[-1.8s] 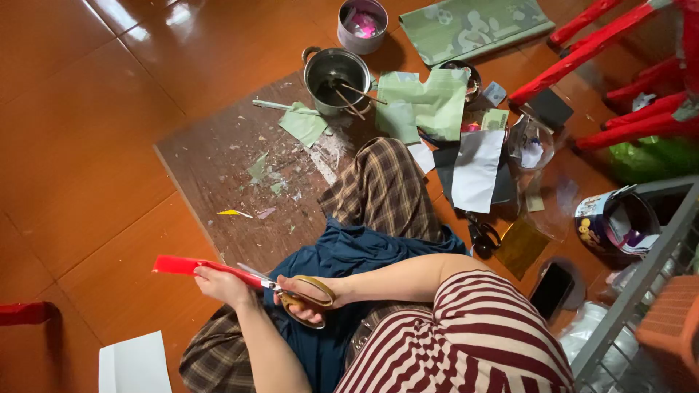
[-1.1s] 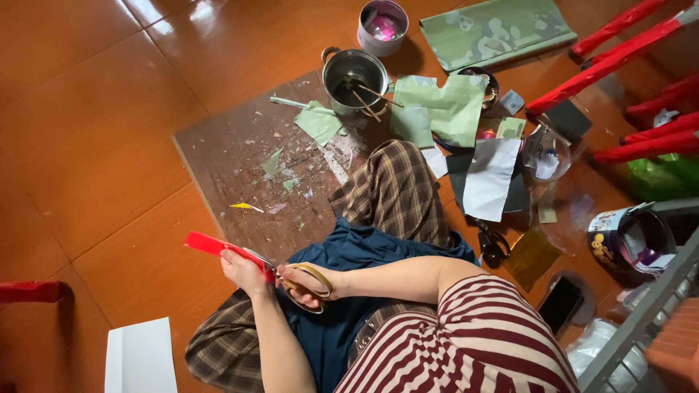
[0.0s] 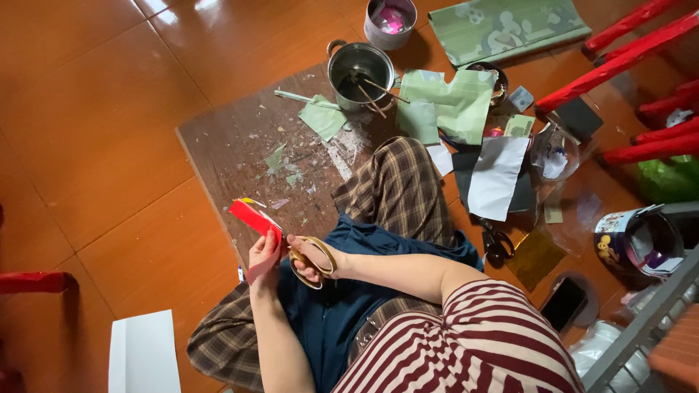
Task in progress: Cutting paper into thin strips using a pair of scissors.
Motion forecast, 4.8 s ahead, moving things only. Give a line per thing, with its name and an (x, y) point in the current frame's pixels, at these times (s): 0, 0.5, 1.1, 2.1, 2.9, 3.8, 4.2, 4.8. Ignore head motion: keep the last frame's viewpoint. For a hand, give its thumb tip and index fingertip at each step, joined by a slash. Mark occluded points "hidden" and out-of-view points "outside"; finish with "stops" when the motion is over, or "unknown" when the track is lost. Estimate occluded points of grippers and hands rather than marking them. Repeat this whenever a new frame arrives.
gold-handled scissors: (297, 252) (301, 246) (300, 219) (311, 187) (334, 166) (287, 226) (292, 229) (294, 232)
red paper strip: (258, 223) (273, 243) (287, 221) (300, 205) (237, 162) (229, 194) (213, 183) (227, 203)
left hand: (271, 232)/(280, 233) (252, 227)/(256, 225) (273, 199)/(274, 205) (293, 203)/(295, 199) (255, 185)/(264, 177) (213, 189)/(219, 177) (213, 185)/(220, 176) (207, 193)/(211, 183)
right hand: (290, 235)/(302, 263) (293, 241)/(291, 252) (298, 208)/(290, 226) (294, 199)/(297, 169) (316, 165)/(314, 147) (274, 235)/(277, 220) (281, 237)/(281, 226) (283, 239)/(281, 233)

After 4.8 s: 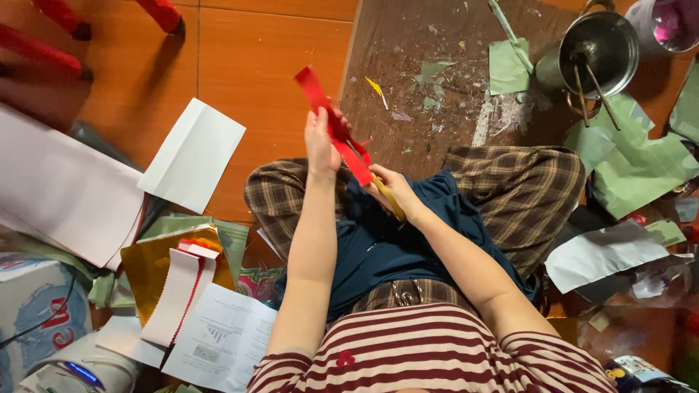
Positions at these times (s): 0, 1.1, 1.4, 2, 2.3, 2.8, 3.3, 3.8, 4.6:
gold-handled scissors: (376, 183) (373, 186) (365, 195) (359, 205) (363, 202) (376, 192) (372, 178) (359, 212) (356, 208)
red paper strip: (333, 126) (341, 158) (348, 181) (347, 194) (348, 193) (356, 166) (351, 161) (306, 153) (306, 148)
left hand: (321, 107)/(328, 100) (314, 125)/(326, 126) (319, 145)/(329, 158) (323, 157)/(333, 172) (339, 168)/(344, 172) (353, 176)/(355, 175) (353, 185)/(359, 180) (282, 158)/(287, 152) (286, 145)/(292, 140)
right hand: (364, 185)/(363, 178) (357, 189)/(359, 186) (351, 199)/(351, 197) (343, 206)/(346, 194) (348, 202)/(351, 191) (361, 189)/(362, 181) (369, 170)/(363, 164) (348, 220)/(348, 200) (338, 213)/(342, 188)

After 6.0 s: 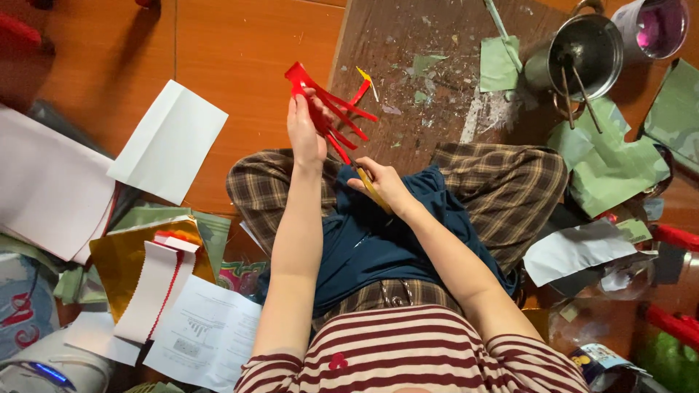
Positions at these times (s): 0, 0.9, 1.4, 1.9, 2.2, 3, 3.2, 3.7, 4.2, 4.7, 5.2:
gold-handled scissors: (366, 182) (367, 176) (369, 174) (370, 170) (370, 169) (440, 130) (453, 144) stops
red paper strip: (322, 107) (340, 124) (337, 117) (343, 120) (344, 123) (309, 165) (333, 176) (381, 161) (299, 77) (291, 111) (274, 94)
left hand: (300, 95)/(314, 94) (317, 105)/(328, 104) (316, 106)/(315, 107) (327, 112)/(325, 113) (331, 117)/(331, 117) (291, 156)/(296, 148) (311, 162)/(311, 158) (361, 182)/(365, 172) (284, 115)/(286, 108) (276, 131)/(262, 124) (268, 163)/(269, 168)
right hand: (348, 183)/(356, 166) (354, 177)/(355, 162) (355, 174)/(357, 159) (355, 168)/(355, 156) (353, 166)/(353, 152) (420, 146)/(441, 125) (409, 143)/(423, 126) (399, 143)/(399, 138) (426, 135)/(424, 142) (426, 153)/(427, 169) (422, 144)/(415, 148)

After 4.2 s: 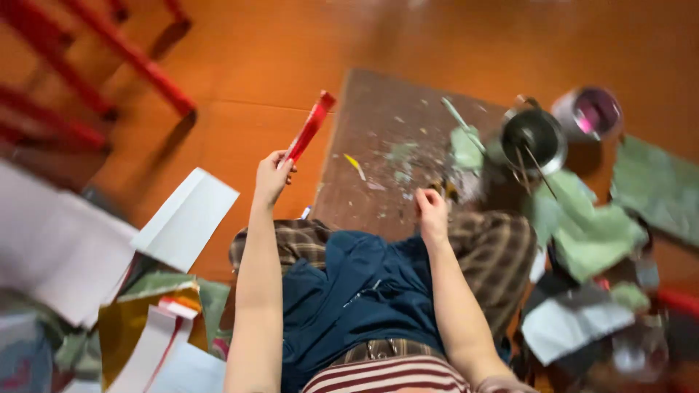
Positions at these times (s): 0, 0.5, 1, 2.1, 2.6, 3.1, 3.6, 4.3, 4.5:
red paper strip: (309, 129) (296, 157) (285, 141) stops
folded white paper sheet: (186, 218) (186, 218) (186, 218) (186, 218) (186, 194) (207, 182) (366, 190) (388, 192) (385, 189)
left hand: (291, 159)/(293, 153) (281, 173)/(268, 166) (270, 202)/(270, 206) (177, 243)/(170, 234) (165, 212)/(154, 210) (164, 217)/(144, 211) (319, 188)/(313, 171) (328, 178)/(315, 152) (324, 177)/(324, 164)
right hand: (419, 190)/(417, 195) (417, 206)/(418, 221) (414, 197)/(408, 201) (401, 191)/(399, 208) (381, 216)/(383, 211) (377, 208)/(379, 204) (396, 187)/(393, 177) (424, 178)/(441, 157) (422, 180)/(424, 169)

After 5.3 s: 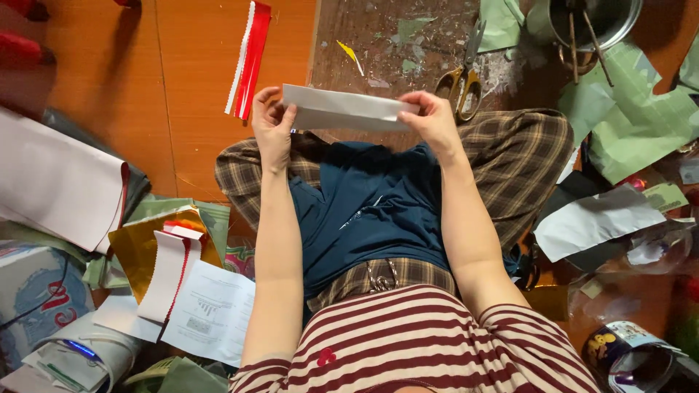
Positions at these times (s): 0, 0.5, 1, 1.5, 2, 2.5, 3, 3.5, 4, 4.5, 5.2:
gold-handled scissors: (463, 81) (463, 81) (459, 87) (455, 98) (417, 124) (440, 87) (343, 191) (327, 198) (329, 191) (401, 117) (443, 101)
folded white paper sheet: (349, 109) (339, 72) (306, 84) (284, 87) (246, 95) (218, 102) (186, 123) (232, 137) (228, 133) (240, 123) (314, 102)
small green paper scrap: (501, 24) (501, 24) (501, 24) (487, 61) (406, 42) (487, 29) stops
left hand: (295, 105)/(277, 89) (317, 111)/(312, 92) (314, 118)/(309, 109) (300, 123)/(288, 106) (262, 126)/(243, 106) (258, 139)/(228, 117) (204, 140)/(154, 124) (235, 147)/(196, 123) (234, 146)/(196, 123) (228, 134)/(214, 116) (292, 129)/(288, 113)
right hand: (400, 116)/(399, 100) (374, 134)/(365, 124) (437, 107)/(446, 98) (442, 108)/(470, 85) (407, 106)/(408, 111) (470, 58)/(441, 71) (336, 193)/(323, 174) (317, 204)/(308, 180) (320, 195)/(312, 175) (396, 121)/(405, 102) (400, 98)/(388, 97)

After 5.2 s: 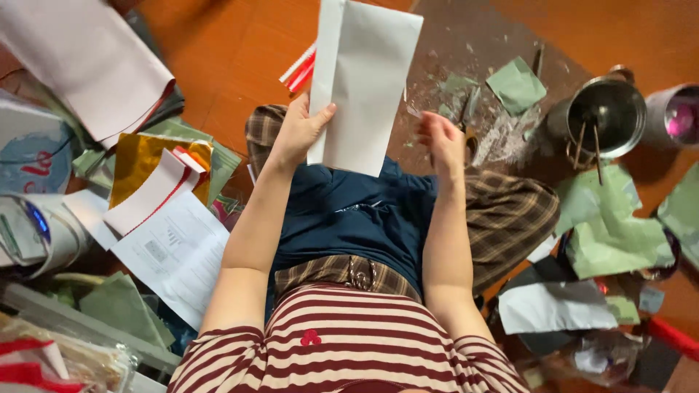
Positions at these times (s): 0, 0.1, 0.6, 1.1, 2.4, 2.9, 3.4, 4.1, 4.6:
folded white paper sheet: (363, 87) (384, 99) (408, 112) (415, 123) (420, 114) (427, 120) (425, 172) (441, 171) (458, 154)
left hand: (333, 105)/(334, 90) (356, 115)/(361, 100) (372, 121)/(371, 101) (378, 117)/(379, 88) (385, 129)/(396, 122) (382, 73)/(386, 62) (414, 152)/(426, 153) (415, 169)/(425, 161) (419, 147)/(412, 155)
right hand: (436, 117)/(424, 113) (435, 118)/(419, 115) (444, 132)/(442, 124) (511, 118)/(521, 112) (453, 149)/(448, 125) (462, 138)/(451, 128) (461, 184)/(452, 174) (472, 128)/(476, 122) (477, 94)/(484, 91)

